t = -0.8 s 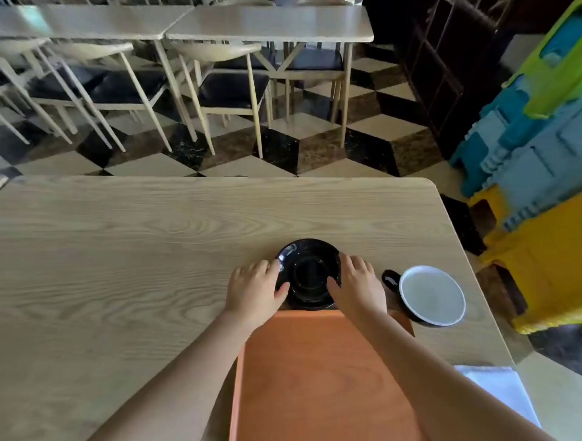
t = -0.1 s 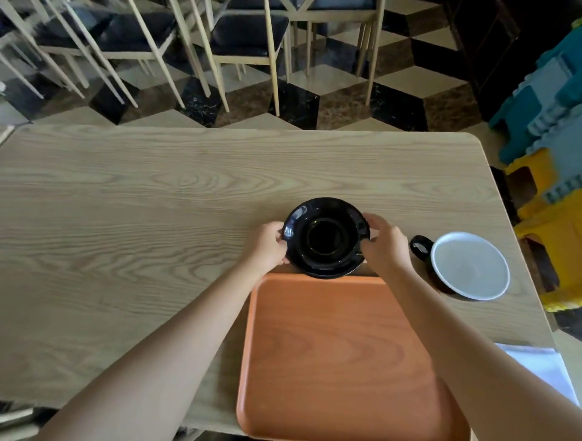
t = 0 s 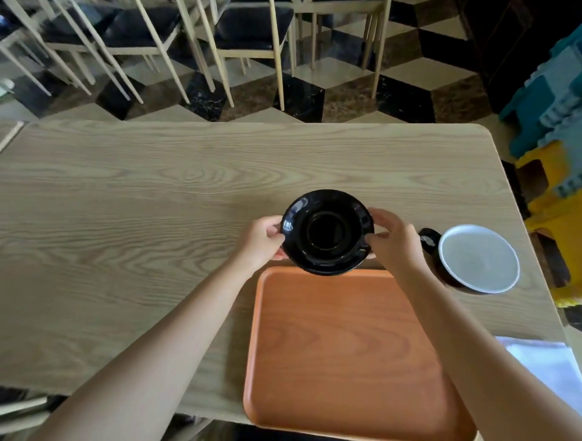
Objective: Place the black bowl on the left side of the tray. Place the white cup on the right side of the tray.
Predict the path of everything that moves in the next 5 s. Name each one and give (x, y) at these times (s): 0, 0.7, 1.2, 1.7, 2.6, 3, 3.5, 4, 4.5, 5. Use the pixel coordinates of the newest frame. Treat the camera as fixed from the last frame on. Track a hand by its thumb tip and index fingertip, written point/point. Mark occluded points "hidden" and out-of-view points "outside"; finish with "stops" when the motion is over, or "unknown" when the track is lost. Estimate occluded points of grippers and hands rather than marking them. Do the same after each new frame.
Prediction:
black saucer-like bowl: (326, 232) (298, 312) stops
black cup with white interior: (477, 259) (477, 259) (477, 259) (477, 259) (470, 258) (463, 261) (422, 296) (424, 291) stops
folded white napkin: (546, 368) (546, 368) (546, 368) (546, 368) (546, 368) (546, 368) (546, 368) (546, 368) (546, 368) (549, 396)
left hand: (277, 238)/(292, 219) (249, 313)/(260, 286) (250, 315)/(252, 289) (316, 328)/(314, 303) (435, 279)/(433, 255) (425, 294)/(420, 272) (404, 332)/(389, 307) (409, 328)/(391, 301) (490, 424)/(479, 364) outside/(512, 429)
right hand: (369, 236)/(361, 209) (345, 323)/(337, 288) (346, 321)/(334, 290) (367, 328)/(373, 304) (471, 309)/(492, 297) (489, 297)/(492, 288) (447, 336)/(453, 316) (452, 337)/(456, 313) (504, 381)/(518, 347) (570, 426)/(561, 391)

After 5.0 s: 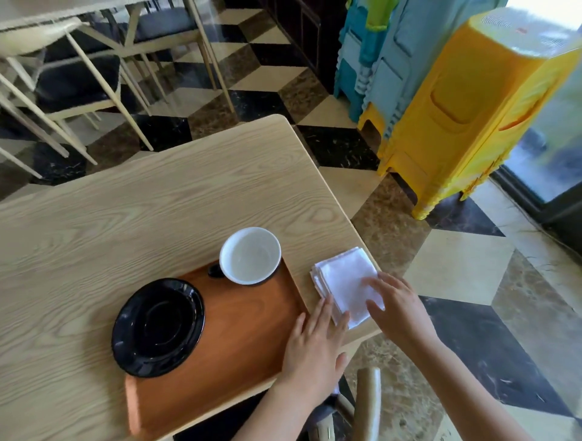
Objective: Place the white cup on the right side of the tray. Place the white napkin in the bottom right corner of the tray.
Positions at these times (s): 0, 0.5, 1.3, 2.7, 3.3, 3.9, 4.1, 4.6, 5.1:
black saucer-like bowl: (158, 326) (158, 326) (158, 326) (158, 326) (163, 345) (153, 347) stops
black cup with white interior: (250, 256) (250, 256) (250, 256) (250, 256) (250, 256) (250, 256) (250, 256) (253, 255) (240, 269)
folded white napkin: (347, 286) (330, 291) (272, 326) stops
left hand: (349, 372)/(345, 321) (322, 314)/(316, 297) (270, 361)/(252, 319) (161, 409)/(151, 371) outside/(155, 396) (158, 367)/(157, 329) (208, 285)/(197, 264) (228, 261)/(227, 245) (210, 280)/(210, 260)
right hand: (370, 298)/(362, 278) (358, 292)/(338, 278) (296, 351)/(288, 322) (210, 369)/(195, 341) (214, 392)/(199, 363) (212, 329)/(214, 304) (265, 263)/(269, 237) (280, 252)/(272, 232) (269, 261)/(253, 244)

